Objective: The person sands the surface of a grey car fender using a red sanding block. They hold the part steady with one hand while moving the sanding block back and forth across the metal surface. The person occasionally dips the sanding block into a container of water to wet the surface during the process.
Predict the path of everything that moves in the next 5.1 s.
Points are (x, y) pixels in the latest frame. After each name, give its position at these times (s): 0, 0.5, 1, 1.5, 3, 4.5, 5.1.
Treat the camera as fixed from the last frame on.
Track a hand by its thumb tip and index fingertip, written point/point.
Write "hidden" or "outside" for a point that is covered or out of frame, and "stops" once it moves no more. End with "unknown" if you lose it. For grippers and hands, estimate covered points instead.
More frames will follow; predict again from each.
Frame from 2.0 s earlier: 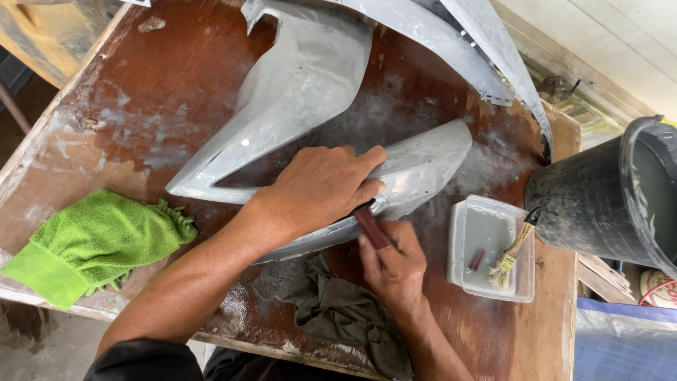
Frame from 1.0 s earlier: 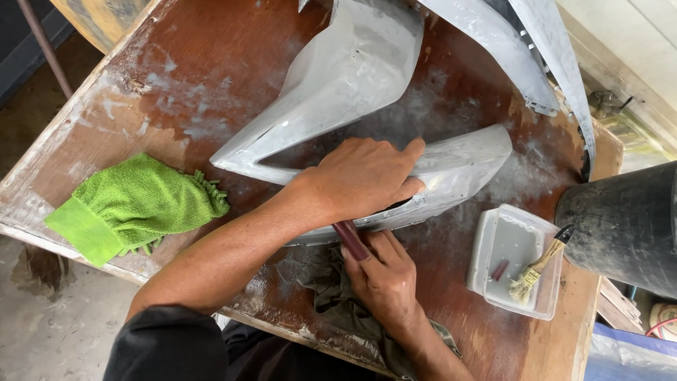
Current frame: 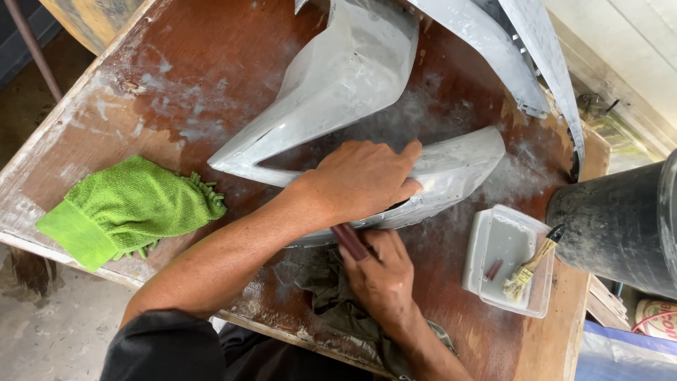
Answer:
red folded sandpaper block: (350, 241) (375, 236) (407, 224) (424, 218) (411, 225) (390, 232) (366, 239)
left hand: (409, 180)/(395, 167) (410, 182)/(394, 169) (407, 186)/(411, 148) stops
right hand: (343, 244)/(343, 238) (371, 238)/(370, 235) (401, 228)/(405, 229) (416, 222)/(415, 226) (407, 228)/(407, 229) (383, 234)/(388, 239) (360, 241)/(366, 242)

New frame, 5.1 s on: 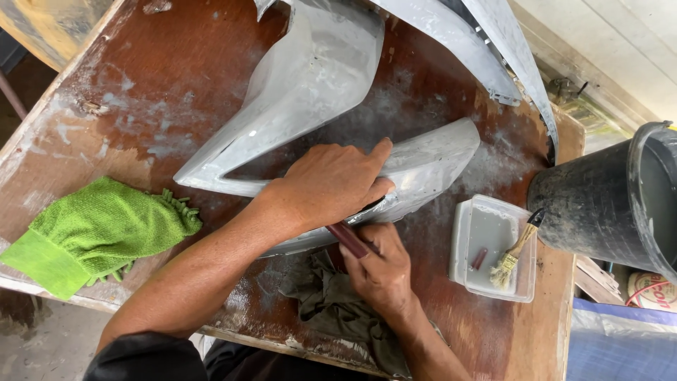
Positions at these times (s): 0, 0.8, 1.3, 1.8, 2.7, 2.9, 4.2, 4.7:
red folded sandpaper block: (348, 239) (342, 241) (327, 245) (356, 238) (389, 221) (392, 220) (439, 220) (431, 226)
left hand: (380, 184)/(381, 145) (381, 184)/(382, 147) (384, 181)/(369, 161) (380, 183)/(382, 146) stops
right hand: (342, 243)/(349, 243) (338, 245)/(346, 245) (325, 251)/(322, 244) (348, 241)/(355, 238) (386, 228)/(389, 231) (388, 225)/(388, 231) (416, 214)/(443, 229) (413, 227)/(427, 233)

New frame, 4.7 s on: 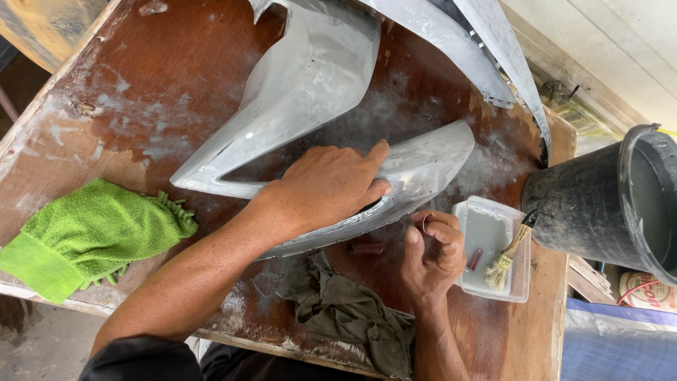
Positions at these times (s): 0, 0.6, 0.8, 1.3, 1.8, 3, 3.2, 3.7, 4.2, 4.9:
red folded sandpaper block: (427, 226) (410, 225) (416, 216) (399, 209) (395, 202) (392, 203) (387, 214) (406, 215) hidden hidden
left hand: (376, 187)/(378, 148) (376, 187)/(378, 150) (376, 186)/(377, 148) (375, 186)/(378, 147) (376, 188)/(378, 148) (376, 191)/(377, 149) (377, 191)/(378, 152) (375, 190)/(400, 148) (404, 221)/(391, 226) (437, 217)/(412, 218)
right hand: (410, 228)/(423, 234) (427, 231)/(412, 230) (407, 224)/(417, 222) (399, 215)/(402, 205) (395, 205)/(397, 201) (392, 206)/(394, 208) (388, 217)/(392, 216) (395, 221)/(412, 226) (393, 233)/(405, 231) (406, 240)/(408, 233)

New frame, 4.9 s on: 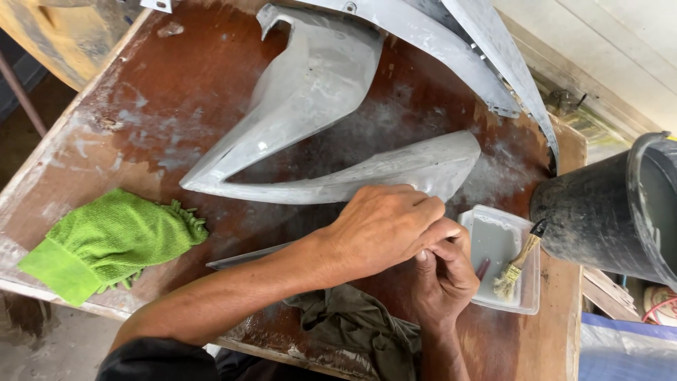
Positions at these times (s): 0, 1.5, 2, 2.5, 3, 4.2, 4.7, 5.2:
red folded sandpaper block: hidden (390, 214) (382, 226) (428, 228) (424, 230) (405, 222) (388, 222) (406, 217)
left hand: (444, 225)/(418, 226) (358, 195)/(380, 178) (361, 192)/(378, 176) (390, 195)/(380, 158) (398, 199)/(385, 150) (410, 186)/(396, 154) stops
right hand: (414, 248)/(416, 241) (389, 206)/(403, 218) (382, 220)/(392, 236) (440, 217)/(438, 216) (402, 230)/(427, 214) (396, 231)/(396, 213) (383, 232)/(378, 216) (397, 226)/(396, 210)

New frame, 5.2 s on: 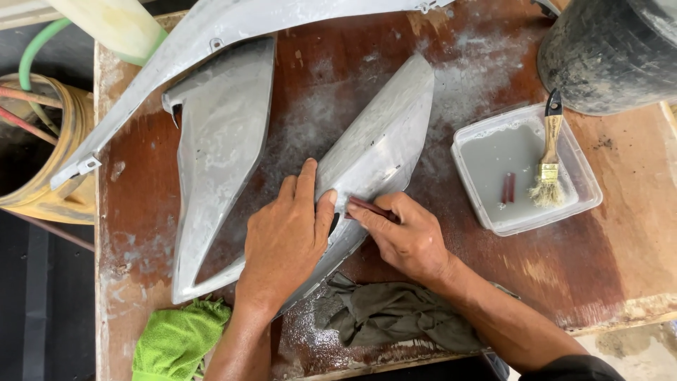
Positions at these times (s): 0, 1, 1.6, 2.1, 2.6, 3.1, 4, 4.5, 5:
red folded sandpaper block: (366, 207) (355, 217) (357, 216) (356, 213) (334, 248) (349, 213) hidden hidden hidden
left hand: (329, 193)/(310, 165) (328, 194)/(308, 167) (326, 196)/(306, 167) (324, 196)/(303, 168) (326, 197)/(305, 167) (324, 194)/(299, 167) stops
right hand: (365, 220)/(349, 210) (354, 232)/(339, 220) (355, 228)/(343, 218) (355, 227)/(342, 216) (333, 258)/(322, 255) (353, 234)/(342, 219) (309, 291)/(298, 291) (303, 304)/(286, 301) (306, 294)/(292, 290)

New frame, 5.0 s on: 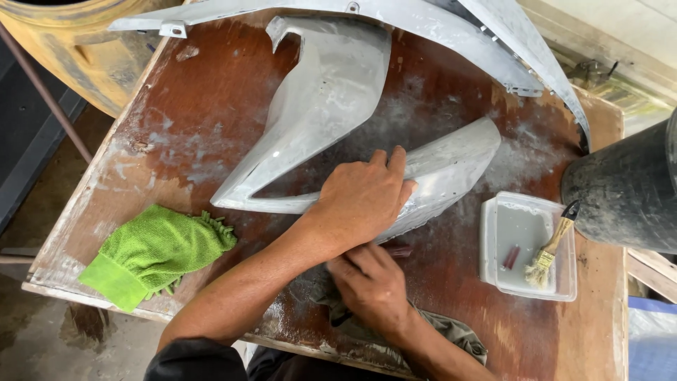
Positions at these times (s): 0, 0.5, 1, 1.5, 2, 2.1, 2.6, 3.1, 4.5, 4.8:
red folded sandpaper block: hidden hidden (428, 206) (444, 194) (467, 185) (469, 188) (462, 177) (412, 183) (419, 179) (406, 181)
right hand: (332, 260)/(325, 249) (372, 246)/(368, 234) (419, 221)/(424, 205) (428, 211)/(441, 193) (455, 200)/(463, 191) (461, 202)/(472, 200) (452, 205)/(456, 183) (396, 221)/(407, 193) (399, 225)/(408, 189) (382, 232)/(392, 194)

